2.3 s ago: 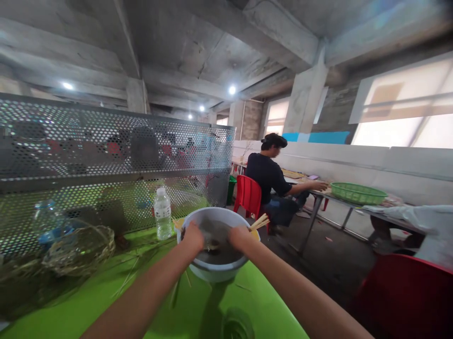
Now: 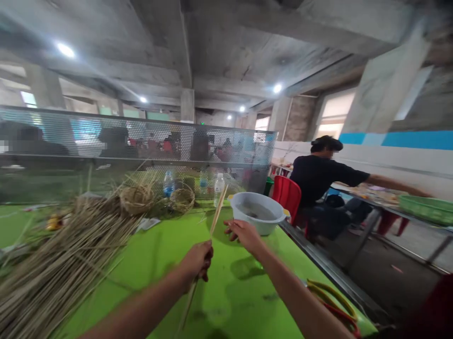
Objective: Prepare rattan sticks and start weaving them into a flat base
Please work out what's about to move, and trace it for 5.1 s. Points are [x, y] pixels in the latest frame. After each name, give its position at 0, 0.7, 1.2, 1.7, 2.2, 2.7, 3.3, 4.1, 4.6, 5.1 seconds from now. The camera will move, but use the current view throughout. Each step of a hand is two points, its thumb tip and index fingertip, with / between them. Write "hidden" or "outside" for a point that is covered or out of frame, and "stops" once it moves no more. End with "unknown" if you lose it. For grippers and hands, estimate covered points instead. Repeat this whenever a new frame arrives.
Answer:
small bundle of long rattan sticks: [205, 259] [178, 320] [167, 338] [148, 307] stops
bunch of thin dry rattan strips: hidden hidden hidden hidden hidden hidden hidden outside outside [76, 301]
left hand: [215, 238]/[210, 257] [169, 286]/[172, 275] [140, 291]/[146, 286] [88, 269]/[98, 263] [59, 298]/[47, 306] [60, 300]/[48, 307] outside outside outside outside
right hand: [227, 222]/[223, 227] [185, 253]/[186, 259] [179, 259]/[182, 262] [195, 239]/[196, 242] [204, 239]/[207, 246] [197, 245]/[200, 252] [195, 248]/[198, 256] [49, 333]/outside outside [55, 305]/[76, 311]

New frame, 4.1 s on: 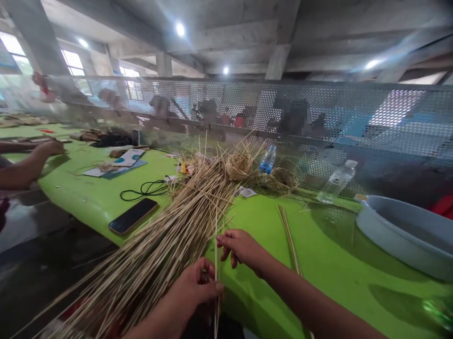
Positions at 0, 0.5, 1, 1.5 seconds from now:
bunch of thin dry rattan strips: [217, 256] [233, 252] [273, 237] [258, 234]
left hand: [227, 282]/[212, 277] [222, 273]/[220, 268] [217, 282]/[220, 285] [199, 246]/[195, 244]
right hand: [216, 238]/[219, 249] [226, 251]/[232, 257] [263, 232]/[265, 243] [251, 230]/[253, 240]

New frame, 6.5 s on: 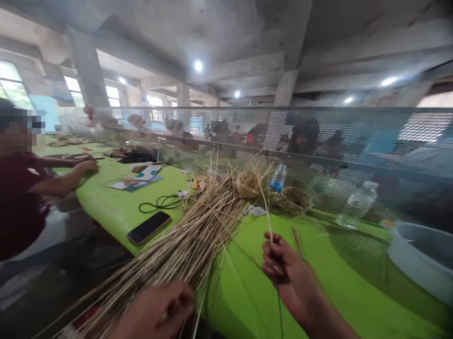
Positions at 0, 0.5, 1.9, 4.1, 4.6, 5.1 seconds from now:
bunch of thin dry rattan strips: [272, 242] [273, 250] [276, 257] [275, 232] [290, 231] [297, 245]
left hand: [191, 303]/[194, 310] [180, 240]/[180, 239] [190, 252]/[194, 254] unknown
right hand: [268, 242]/[267, 238] [264, 243]/[256, 246] [263, 249]/[258, 249] [282, 233]/[256, 227] [290, 229]/[266, 224] [295, 231]/[282, 236]

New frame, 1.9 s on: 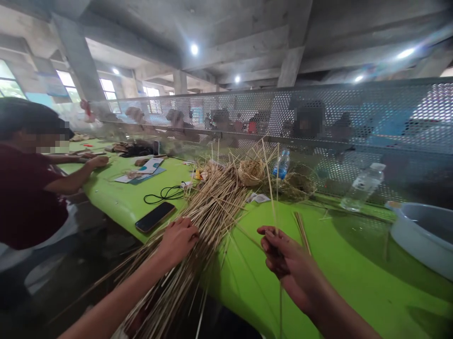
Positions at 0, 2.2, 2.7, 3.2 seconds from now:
bunch of thin dry rattan strips: [277, 238] [276, 215] [291, 214] [299, 226]
right hand: [265, 231]/[260, 232] [282, 215]/[258, 211] [291, 211]/[267, 208] [296, 213]/[283, 218]

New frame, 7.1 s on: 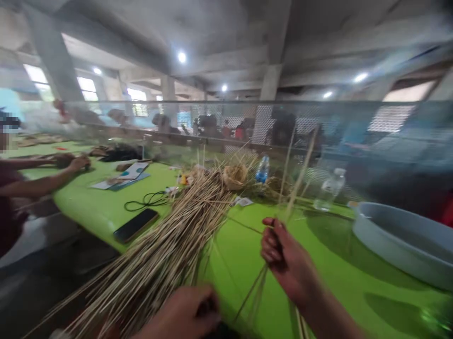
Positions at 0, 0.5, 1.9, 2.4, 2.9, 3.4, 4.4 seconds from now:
bunch of thin dry rattan strips: [281, 234] [271, 239] [261, 225] [269, 225] [257, 235] [278, 239] [273, 239]
left hand: [211, 323]/[213, 322] [171, 251]/[172, 248] unknown
right hand: [274, 223]/[263, 226] [262, 226]/[254, 229] [258, 224]/[238, 224] [261, 225]/[244, 230] [252, 232]/[240, 237] [266, 231]/[258, 234] [260, 235]/[253, 240]

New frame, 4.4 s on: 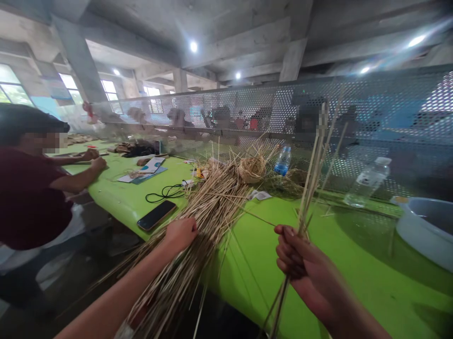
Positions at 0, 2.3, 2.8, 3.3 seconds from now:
bunch of thin dry rattan strips: [301, 234] [303, 215] [306, 217] [308, 230]
right hand: [285, 228]/[276, 233] [295, 213]/[270, 211] [306, 213]/[273, 211] [304, 219]/[286, 226]

